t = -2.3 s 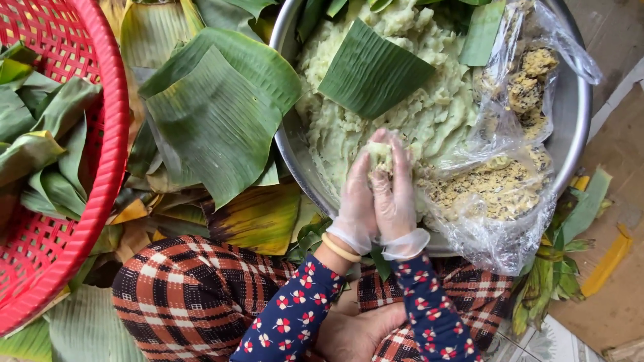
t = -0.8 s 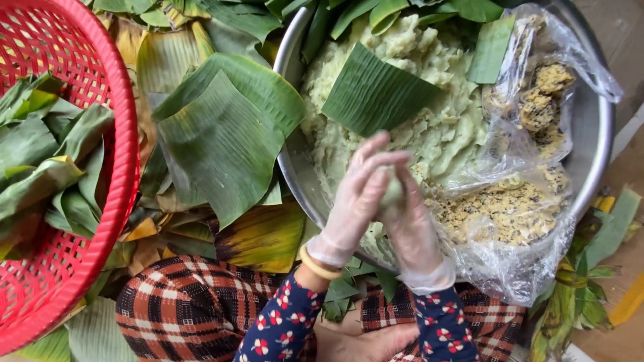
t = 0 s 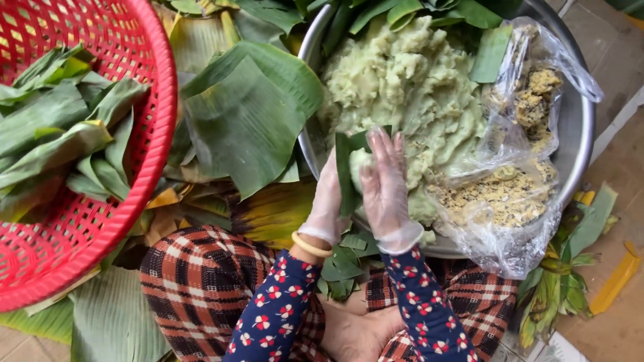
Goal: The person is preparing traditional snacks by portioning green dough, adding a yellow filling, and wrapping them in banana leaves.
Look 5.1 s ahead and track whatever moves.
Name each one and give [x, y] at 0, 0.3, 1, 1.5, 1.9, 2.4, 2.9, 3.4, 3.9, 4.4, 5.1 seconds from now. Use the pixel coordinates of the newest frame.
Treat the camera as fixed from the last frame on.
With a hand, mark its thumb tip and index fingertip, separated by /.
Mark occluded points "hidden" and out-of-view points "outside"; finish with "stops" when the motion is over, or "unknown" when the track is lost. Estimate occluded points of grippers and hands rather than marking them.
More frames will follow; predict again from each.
banana leaf square (first wrapper): [352, 161] [368, 167] [381, 163] [378, 177] [362, 174] [331, 196] hidden hidden hidden hidden hidden
banana leaf square (second wrapper): hidden hidden hidden hidden hidden hidden hidden hidden [427, 177] [356, 104] [360, 90]
left hand: [355, 140]/[370, 124] [358, 140]/[377, 148] [370, 149]/[362, 143] [365, 151]/[366, 134] [358, 157]/[364, 150] [312, 156]/[330, 176] [179, 74]/[152, 43] outside [380, 192]/[378, 171] [362, 101]/[352, 85] [378, 125]/[385, 101]
right hand: [364, 168]/[372, 135] [371, 181]/[371, 144] [367, 175]/[371, 168] [366, 182]/[375, 175] [356, 196]/[358, 181] [331, 203]/[333, 193] [360, 218]/[366, 202] [356, 212]/[363, 202] [422, 179]/[428, 159] [412, 167]/[417, 163] [373, 217]/[373, 220]

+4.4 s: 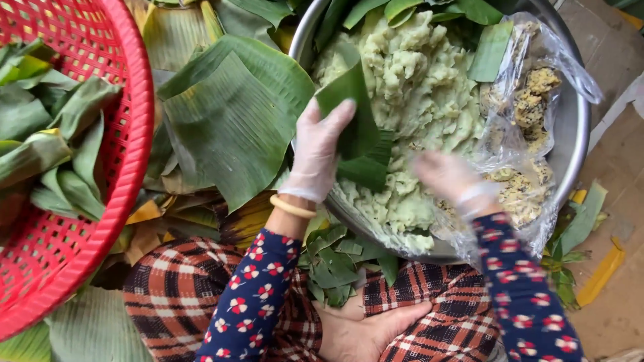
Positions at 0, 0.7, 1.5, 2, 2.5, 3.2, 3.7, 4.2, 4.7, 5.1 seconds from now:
banana leaf square (second wrapper): [350, 106] [355, 91] [359, 136] [368, 144] [379, 145] [371, 148] [368, 147] [380, 154] [343, 124] [343, 124]
green dough ball (second): hidden hidden [394, 169] [387, 177] [411, 173] [405, 181] [385, 188] [395, 187] [406, 186] [398, 176]
left hand: [357, 104]/[346, 84] [375, 128]/[382, 103] [388, 143]/[397, 140] [394, 153]/[389, 161] [421, 172]/[421, 177] [411, 163]/[410, 161] [375, 156]/[383, 158] [393, 165]/[407, 160] [366, 142]/[382, 126] [385, 152]/[400, 152]
right hand: [408, 169]/[413, 163] [368, 221]/[368, 222] [399, 179]/[396, 159] [456, 176]/[450, 167] [437, 215]/[438, 188] [462, 194]/[455, 178] [393, 181]/[389, 176] [402, 180]/[408, 162] [420, 182]/[418, 165] [379, 198]/[385, 182]

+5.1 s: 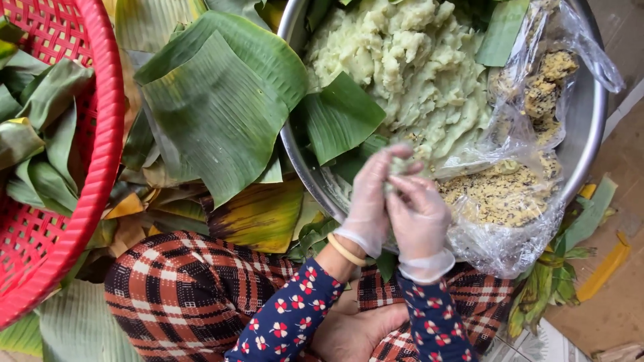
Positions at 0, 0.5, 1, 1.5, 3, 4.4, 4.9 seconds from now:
banana leaf square (second wrapper): [341, 117] [341, 117] [358, 135] [402, 172] [387, 239] [377, 238] [376, 236]
green dough ball (second): [399, 171] [352, 173] [401, 210] [440, 189] [350, 199] hidden hidden
left hand: [386, 146]/[402, 145] [359, 142]/[358, 142] [354, 103]/[358, 106] [405, 177]/[401, 149] [376, 208]/[364, 190] [369, 173]/[374, 154] [369, 164]/[383, 161]
right hand: [378, 194]/[385, 178] [380, 223]/[378, 203] [415, 192]/[404, 181] [450, 179]/[454, 149] [362, 238]/[380, 214] [354, 225]/[365, 195] [368, 201]/[374, 186]

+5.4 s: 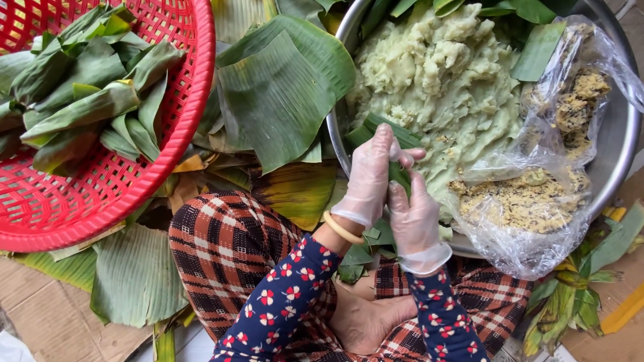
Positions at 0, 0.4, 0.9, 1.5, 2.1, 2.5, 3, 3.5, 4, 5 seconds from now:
banana leaf square (second wrapper): [399, 176] [463, 176] [403, 178] [60, 73] hidden hidden hidden hidden hidden hidden
banana leaf square (third wrapper): [382, 131] [382, 131] [382, 131] [429, 99] [419, 112] [411, 109] [396, 128] [458, 119] [470, 72] [454, 87]
narrow banana leaf strip: [538, 52] [538, 52] [538, 52] [538, 52] [538, 52] [537, 45] [407, 111] [480, 114] [470, 89] [470, 89]
left hand: [384, 122]/[395, 157] [410, 163]/[408, 114] [385, 137]/[401, 145] [240, 87]/[230, 49] [382, 122]/[382, 95] [395, 112]/[381, 115] [388, 115]/[379, 105] [468, 102]/[475, 67] [452, 61]/[455, 3] [420, 140]/[429, 136]
right hand: [394, 183]/[398, 169] [467, 173]/[449, 184] [409, 176]/[414, 179] [467, 96]/[481, 83] [418, 198]/[413, 190] [530, 72]/[528, 73] [397, 94]/[397, 90] [471, 104]/[472, 92] [510, 80]/[539, 56] [489, 141]/[458, 157]

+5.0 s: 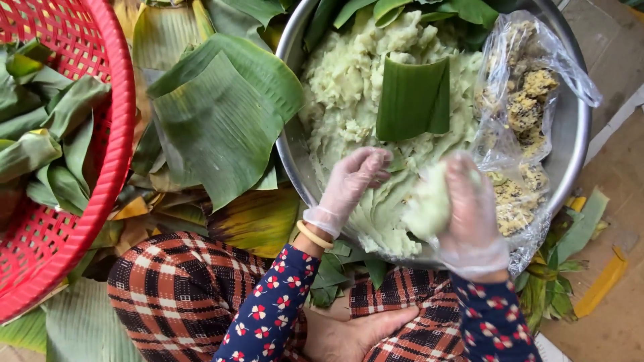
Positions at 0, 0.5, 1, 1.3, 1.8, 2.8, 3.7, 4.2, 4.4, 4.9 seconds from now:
green dough ball (third): [430, 204] [365, 177] [360, 171] [377, 168] [372, 167] [363, 168] [358, 173] [335, 169] [407, 225] [433, 233]
small torn banana leaf scrap: hidden hidden [382, 159] [382, 159] [382, 159] [382, 159] [382, 159] [382, 159] [382, 159] [413, 159]
left hand: [375, 155]/[384, 150] [362, 154]/[371, 141] [371, 155]/[377, 143] [359, 147]/[381, 139] [369, 152]/[373, 136] [370, 162]/[370, 137] [351, 148]/[364, 142] [327, 146]/[341, 140] [416, 197]/[426, 164] [412, 157]/[408, 150]
right hand: [438, 160]/[410, 177] [375, 183]/[373, 164] [422, 196]/[423, 181] [471, 201]/[469, 186] [418, 210]/[413, 189] [376, 172]/[373, 161] [358, 182]/[360, 153] [388, 233]/[390, 201] [405, 208]/[406, 184] [440, 201]/[437, 198]

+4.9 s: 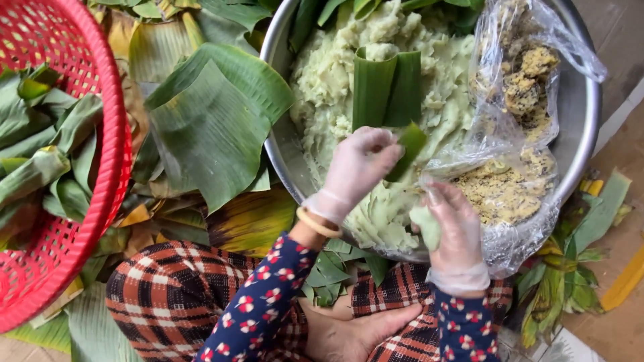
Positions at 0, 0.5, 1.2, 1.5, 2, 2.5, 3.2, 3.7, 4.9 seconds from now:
banana leaf square (third wrapper): [386, 90] [381, 85] [376, 124] [354, 178] [344, 174] [347, 186] [359, 193] [350, 191] [332, 189]
narrow banana leaf strip: [406, 87] [407, 73] [397, 123] hidden hidden hidden [376, 200] hidden hidden
green dough ball (third): [426, 225] [409, 135] [428, 138] [381, 173] [345, 186] [343, 202] [345, 194] hidden hidden
small torn banana leaf scrap: [406, 151] [392, 94] hidden hidden hidden hidden hidden hidden hidden
left hand: [400, 149]/[396, 142] [369, 90]/[343, 74] [397, 131]/[382, 114] [341, 175]/[364, 151] [365, 211]/[347, 178] [318, 170]/[350, 175] [324, 170]/[353, 174] [337, 170]/[342, 162] [308, 145]/[329, 166]
right hand: [430, 192]/[429, 190] [399, 107]/[403, 105] [432, 127]/[434, 108] [395, 167]/[396, 130] [349, 216]/[347, 172] [351, 223]/[343, 187] [386, 162]/[401, 125] [338, 215]/[351, 198] [325, 202]/[332, 190]

